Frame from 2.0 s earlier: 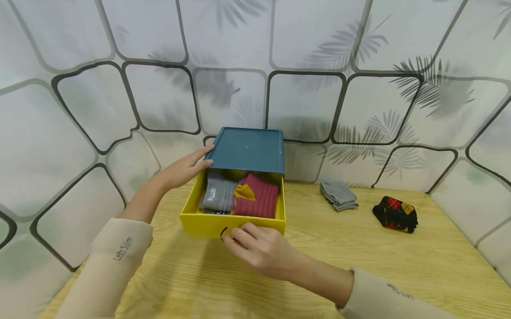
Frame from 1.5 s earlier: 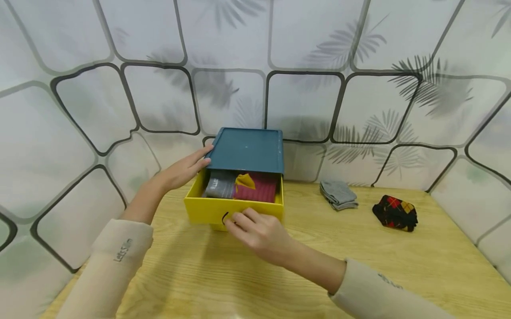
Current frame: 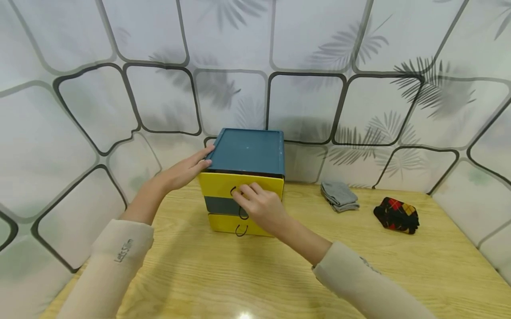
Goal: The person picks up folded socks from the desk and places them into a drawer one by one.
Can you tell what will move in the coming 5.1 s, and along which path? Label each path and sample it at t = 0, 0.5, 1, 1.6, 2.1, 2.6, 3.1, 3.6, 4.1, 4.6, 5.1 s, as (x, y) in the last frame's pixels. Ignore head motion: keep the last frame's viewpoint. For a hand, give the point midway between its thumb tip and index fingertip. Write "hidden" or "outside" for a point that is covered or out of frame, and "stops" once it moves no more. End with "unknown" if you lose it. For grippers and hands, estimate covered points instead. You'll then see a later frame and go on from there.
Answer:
blue plastic drawer with loop handle: (228, 206) (228, 206) (228, 206) (237, 204) (239, 206) (240, 210) (240, 213) (239, 220) (237, 225) (237, 230) (236, 234)
right hand: (237, 193) (238, 190) (239, 214) (244, 216) (244, 220) (244, 226) (243, 232) (240, 242) (238, 250) (239, 260) (237, 268)

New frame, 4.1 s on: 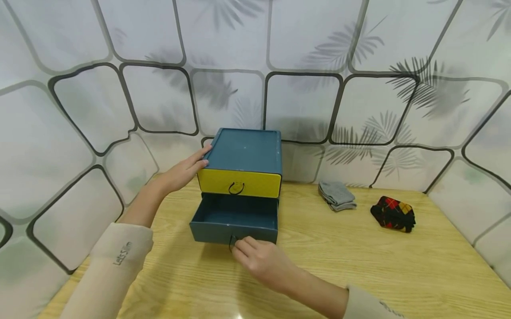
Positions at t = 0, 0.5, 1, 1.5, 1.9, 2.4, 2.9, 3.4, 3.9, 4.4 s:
blue plastic drawer with loop handle: (235, 224) (235, 229) (234, 234) (233, 239) stops
right hand: (236, 249) (236, 259) (234, 267) (230, 280) (226, 289) (221, 300) (232, 311) (321, 215) (381, 186) (404, 202)

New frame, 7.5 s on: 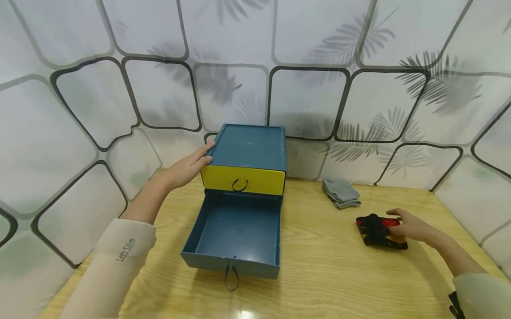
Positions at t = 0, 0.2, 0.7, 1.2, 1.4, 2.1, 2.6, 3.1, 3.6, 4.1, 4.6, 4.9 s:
black argyle socks: (381, 231) (380, 232) (385, 242) (387, 248) (384, 248) (367, 232) (354, 227) (344, 223) (335, 223) (319, 222) (292, 220) (274, 221)
right hand: (383, 219) (372, 219) (377, 230) (378, 233) (375, 232) (370, 219) (360, 213) (353, 208) (345, 206) (332, 202) (303, 202) (287, 204)

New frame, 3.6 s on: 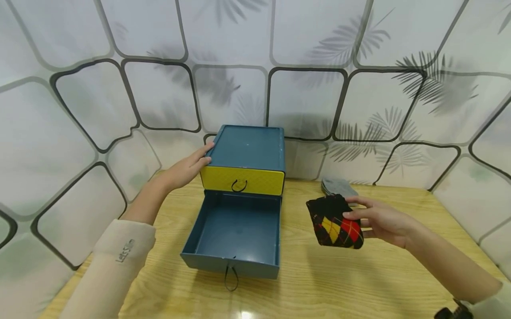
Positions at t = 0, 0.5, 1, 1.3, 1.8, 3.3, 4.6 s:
black argyle socks: (335, 222) (319, 220) (291, 219) (273, 220) (250, 224) (227, 234) (229, 227)
right hand: (345, 205) (332, 200) (303, 200) (287, 203) (266, 207) (241, 220) (223, 269)

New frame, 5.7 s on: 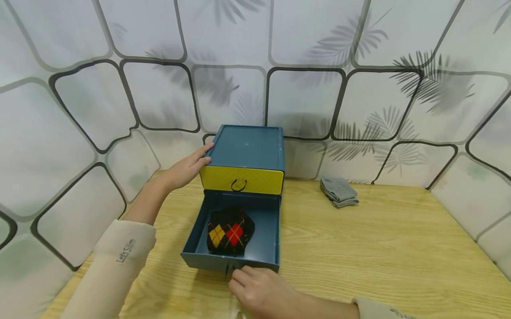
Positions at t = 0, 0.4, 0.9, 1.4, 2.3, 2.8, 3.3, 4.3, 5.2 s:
blue plastic drawer with loop handle: (234, 255) (233, 254) (234, 246) (235, 234) (238, 217) (239, 212) (240, 204) stops
right hand: (227, 307) (227, 303) (235, 277) (238, 258) (244, 236) (245, 229) (246, 217) (239, 231) (242, 228)

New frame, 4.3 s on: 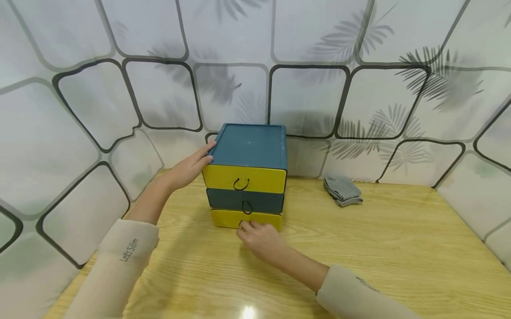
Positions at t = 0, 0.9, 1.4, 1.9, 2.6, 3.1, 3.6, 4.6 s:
yellow plastic drawer with loop handle: (244, 218) (243, 217) (243, 218) (242, 223) (242, 231) (241, 236) (239, 241) (239, 244)
right hand: (241, 230) (245, 227) (244, 227) (243, 234) (241, 247) (238, 259) (235, 272) (241, 277)

